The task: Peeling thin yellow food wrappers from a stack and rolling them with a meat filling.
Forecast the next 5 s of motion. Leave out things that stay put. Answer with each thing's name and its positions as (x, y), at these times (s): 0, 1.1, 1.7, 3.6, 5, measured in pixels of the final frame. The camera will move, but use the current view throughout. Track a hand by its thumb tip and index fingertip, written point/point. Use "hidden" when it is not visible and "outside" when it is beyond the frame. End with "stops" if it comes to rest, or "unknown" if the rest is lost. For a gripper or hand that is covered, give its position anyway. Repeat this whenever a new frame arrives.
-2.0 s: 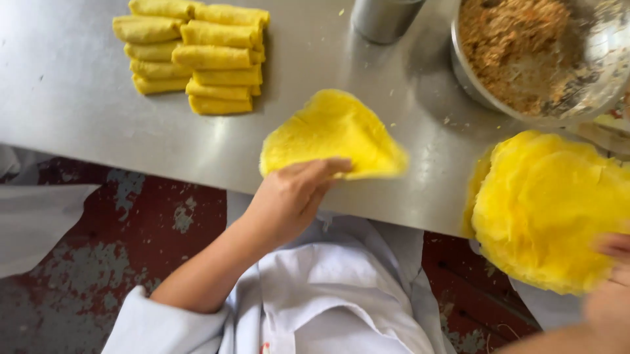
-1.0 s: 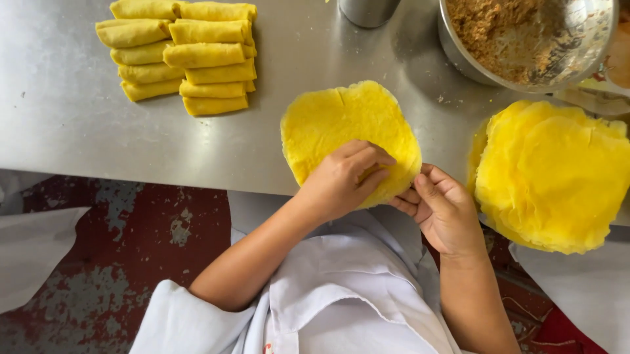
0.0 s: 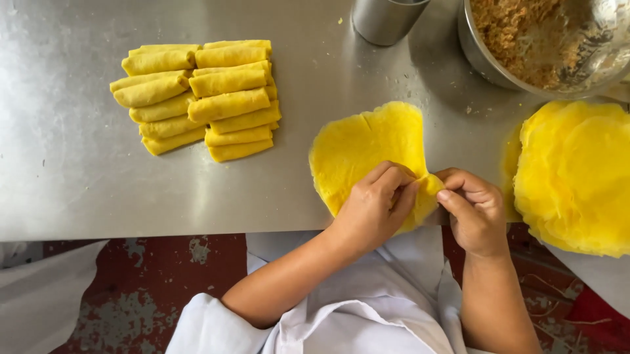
torn yellow wrapper: (372, 160) (392, 182) (413, 180) (422, 162) (407, 177)
thin round yellow wrapper: hidden (428, 194) (437, 196) (620, 183) (620, 183)
left hand: (414, 185)/(409, 191) (401, 161)/(404, 153) (399, 151)/(391, 151) (445, 212)/(443, 212) (441, 198)/(446, 193)
right hand: (440, 194)/(438, 201) (463, 169)/(454, 170) (463, 152)/(452, 156) unknown

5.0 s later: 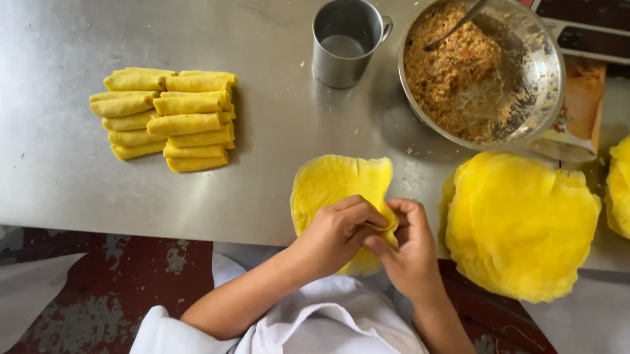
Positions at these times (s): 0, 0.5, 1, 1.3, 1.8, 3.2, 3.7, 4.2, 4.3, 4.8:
torn yellow wrapper: (342, 202) (352, 224) (365, 217) (342, 215) (312, 217) (338, 203) (303, 184) (333, 196) (324, 254) (347, 188)
thin round yellow wrapper: hidden hidden hidden (405, 223) (408, 233) (408, 216) (502, 220) (502, 227) stops
left hand: (369, 224)/(372, 219) (352, 211)/(357, 209) (355, 197)/(357, 197) (291, 168)/(296, 176) (313, 158)/(304, 155) (339, 169)/(332, 168) (281, 166)/(270, 144) (337, 223)/(349, 206) (339, 227)/(349, 206) (322, 166)/(315, 168)
right hand: (377, 236)/(389, 208) (389, 229)/(390, 216) (413, 209)/(406, 207) (447, 203)/(443, 208) (450, 206)/(447, 193) (443, 199)/(452, 185) (551, 207)/(539, 179) (367, 220)/(381, 160) (336, 219)/(337, 179) (413, 171)/(424, 169)

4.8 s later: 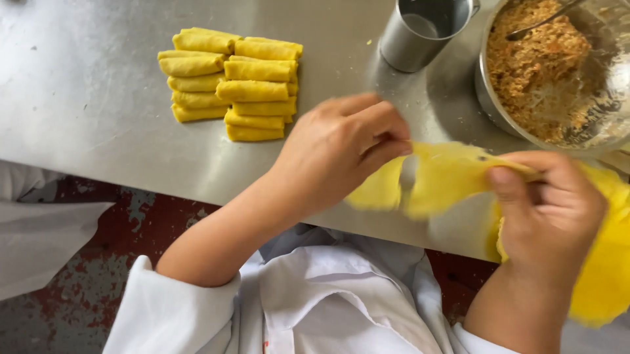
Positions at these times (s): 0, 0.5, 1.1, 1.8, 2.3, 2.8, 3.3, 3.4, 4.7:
torn yellow wrapper: (423, 177) (392, 174) (394, 187) (395, 180) (387, 177) (399, 186) (402, 178) (401, 178) (386, 183)
left hand: (411, 150)/(402, 151) (368, 197)/(372, 193) (405, 127)/(419, 126) (365, 178)/(386, 178) (384, 211)/(377, 217) (395, 135)/(401, 141) (413, 176)/(420, 133) (398, 195)/(406, 146) (479, 30)/(441, 39)
right hand: (493, 168)/(504, 167) (447, 225)/(423, 218) (403, 232)/(378, 231) (426, 220)/(405, 226) (392, 222)/(393, 226) (388, 225)/(388, 221) (380, 217)/(380, 209) stops

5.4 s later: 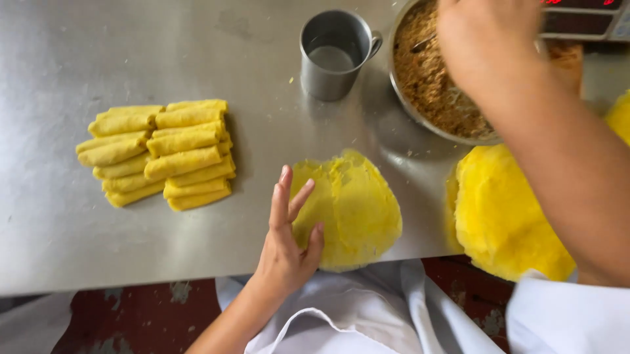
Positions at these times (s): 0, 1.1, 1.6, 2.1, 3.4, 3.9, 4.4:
torn yellow wrapper: (345, 210) (345, 210) (345, 210) (345, 210) (345, 210) (340, 190) (332, 198)
metal fork: hidden (520, 112) (506, 107) (384, 212) hidden (483, 133) (483, 133)
portion of meat filling: hidden (465, 112) (458, 97) (343, 223) (330, 228) hidden hidden
left hand: (315, 223)/(283, 192) (325, 219)/(300, 178) (343, 232)/(313, 191) (354, 257)/(314, 206) (317, 281)/(301, 273) (316, 196)/(312, 195) (307, 229)/(313, 200)

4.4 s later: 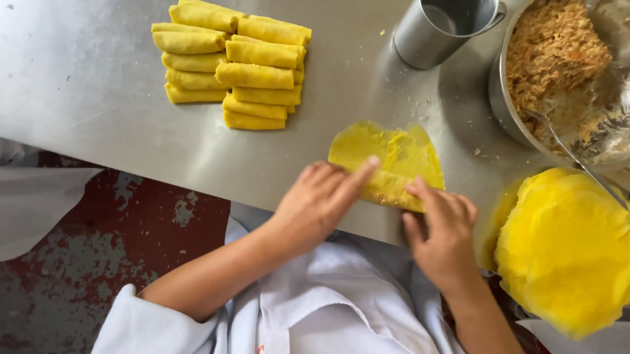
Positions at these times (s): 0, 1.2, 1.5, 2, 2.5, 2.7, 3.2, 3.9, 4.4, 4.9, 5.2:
torn yellow wrapper: (386, 169) (380, 159) (379, 159) (378, 162) (392, 152) (394, 160) (395, 148) (401, 142) (406, 139) (413, 142) (348, 184)
left hand: (352, 191)/(373, 162) (358, 220)/(351, 165) (338, 177)/(339, 178) (373, 226)/(359, 169) (388, 186)/(399, 182) (388, 192)/(396, 183) (386, 164)/(380, 163) (384, 155)/(381, 139) (394, 129)/(390, 127) (392, 128)/(400, 122) (326, 177)/(344, 168)
right hand: (404, 212)/(414, 181) (402, 191)/(391, 178) (400, 186)/(376, 170) (399, 191)/(383, 174) (394, 185)/(388, 187) (397, 190)/(403, 167) (387, 180)/(398, 155) (400, 159)/(400, 136) (418, 145)/(420, 128) (415, 156)/(424, 124) (357, 191)/(349, 184)

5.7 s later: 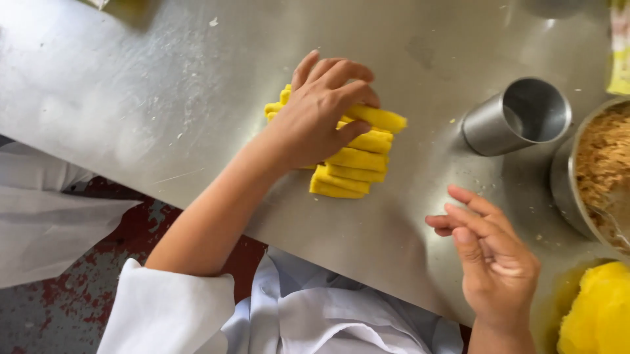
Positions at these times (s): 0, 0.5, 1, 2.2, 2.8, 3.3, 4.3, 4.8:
torn yellow wrapper: (374, 117) (360, 112) (353, 112) stops
thin round yellow wrapper: (600, 313) (600, 313) outside (450, 249) (449, 263) (448, 257) stops
metal fork: (612, 226) (612, 226) (612, 226) (612, 226) (612, 226) (612, 226) outside outside
left hand: (366, 125)/(372, 110) (369, 111)/(364, 105) (427, 163)/(425, 124) (421, 259)/(429, 256) (528, 232)/(537, 215) (566, 150)/(502, 151) (428, 280)/(452, 273) (434, 277)/(454, 281)
right hand: (459, 229)/(447, 213) outside outside (479, 277)/(490, 272) (470, 276)/(485, 291) (480, 289)/(480, 287) outside outside

